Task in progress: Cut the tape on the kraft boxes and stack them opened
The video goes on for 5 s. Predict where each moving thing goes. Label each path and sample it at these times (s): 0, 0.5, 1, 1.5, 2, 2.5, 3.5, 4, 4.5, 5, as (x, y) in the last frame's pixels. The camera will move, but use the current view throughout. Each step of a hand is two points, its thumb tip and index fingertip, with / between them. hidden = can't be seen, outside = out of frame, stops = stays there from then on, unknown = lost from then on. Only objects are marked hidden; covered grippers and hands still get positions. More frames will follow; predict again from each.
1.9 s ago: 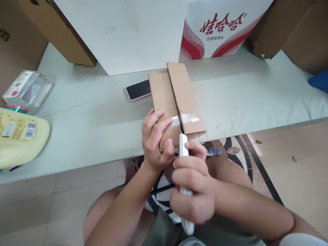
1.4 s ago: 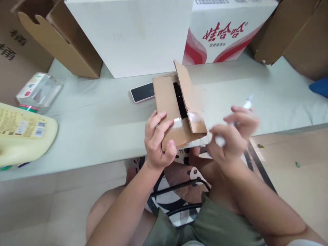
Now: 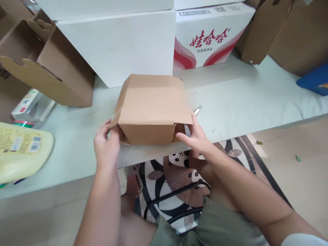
kraft cardboard box: (152, 109) (154, 110) (153, 107) (155, 109) (152, 135) (139, 133) (159, 94) (308, 43) (254, 41) (254, 41)
left hand: (117, 122)/(118, 123) (131, 133)/(126, 121) (139, 129)/(127, 126) (134, 134)/(129, 131) unknown
right hand: (175, 134)/(179, 108) (173, 136)/(174, 119) (177, 130)/(183, 113) (194, 115)/(190, 116) (198, 120)/(196, 120) (190, 115)/(189, 117) (203, 117)/(202, 124) (290, 82)/(292, 86) unknown

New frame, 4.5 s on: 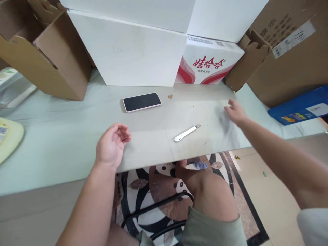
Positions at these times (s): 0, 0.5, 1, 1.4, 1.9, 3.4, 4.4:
kraft cardboard box: (49, 58) (49, 58) (49, 58) (49, 58) (49, 58) (60, 65) (148, 155)
left hand: (119, 126)/(124, 129) (147, 146)/(147, 141) (143, 149)/(142, 138) (142, 150)/(141, 138) (141, 150)/(140, 140) (143, 152)/(143, 144) (58, 181)/(71, 168)

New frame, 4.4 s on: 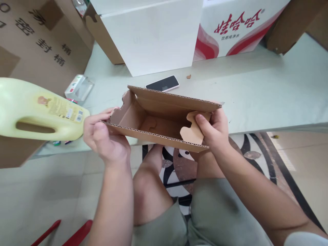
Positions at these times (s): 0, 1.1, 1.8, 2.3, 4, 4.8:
kraft cardboard box: hidden hidden (137, 135) (146, 140) (153, 91) (220, 114)
left hand: (104, 124)/(110, 118) (108, 113)/(115, 113) (133, 116)/(131, 110) (134, 116)/(136, 114) (119, 118)/(140, 103) (159, 125)/(142, 116)
right hand: (196, 115)/(199, 106) (197, 108)/(194, 116) (199, 125)/(192, 121) (196, 123)/(191, 119) (203, 136)/(193, 116) (202, 129)/(200, 123)

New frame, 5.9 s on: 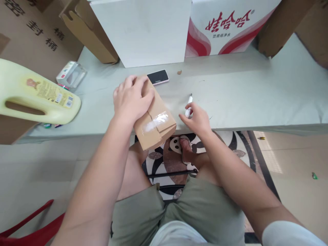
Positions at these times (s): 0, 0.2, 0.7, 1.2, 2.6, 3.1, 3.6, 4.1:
white utility knife: (189, 108) (204, 104) (169, 175) (160, 172) (153, 161) (156, 159) (161, 165) (162, 163)
right hand: (181, 115)/(185, 111) (197, 102)/(200, 102) (165, 182)/(160, 181) (141, 185)/(145, 192) (147, 166)/(140, 174) (149, 165)/(143, 169) (148, 179)/(150, 177) (156, 173)/(149, 177)

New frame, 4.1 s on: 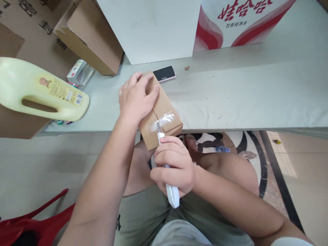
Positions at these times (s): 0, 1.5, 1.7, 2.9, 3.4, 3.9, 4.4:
white utility knife: (168, 167) (177, 166) (172, 164) (243, 157) (203, 103) (199, 95) (199, 95)
kraft cardboard box: (160, 111) (160, 112) (159, 112) (157, 113) (154, 111) (138, 120) (150, 115)
left hand: (158, 86)/(159, 74) (159, 85)/(160, 72) (159, 86)/(159, 75) (151, 82)/(143, 67) (147, 83)/(134, 70) (115, 99)/(103, 99) (116, 126)/(119, 124)
right hand: (161, 176)/(154, 179) (166, 173)/(160, 177) (162, 169)/(158, 175) (210, 166)/(200, 159) (192, 115)/(193, 100) (171, 121)/(170, 119) (174, 116)/(177, 106)

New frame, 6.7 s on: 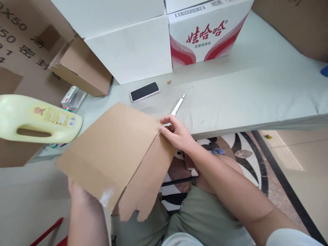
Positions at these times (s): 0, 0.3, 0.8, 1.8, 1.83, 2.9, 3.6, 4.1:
kraft cardboard box: (117, 161) (105, 144) (126, 103) (325, 41) (325, 34) hidden hidden hidden
kraft cardboard box: (82, 67) (82, 67) (82, 67) (82, 67) (82, 67) (82, 67) (86, 78) (115, 127)
left hand: (78, 155)/(86, 150) (63, 158)/(74, 151) (85, 118)/(93, 111) (102, 110)/(112, 106) (102, 109)/(112, 106) (82, 112)/(90, 110) (71, 121)/(76, 119) (66, 114)/(80, 112)
right hand: (159, 128)/(158, 123) (159, 128)/(161, 121) (157, 124)/(159, 124) (286, 92)/(290, 90) (284, 86)/(289, 80) (132, 90)/(127, 85) (94, 79)/(83, 75) (156, 122)/(139, 125)

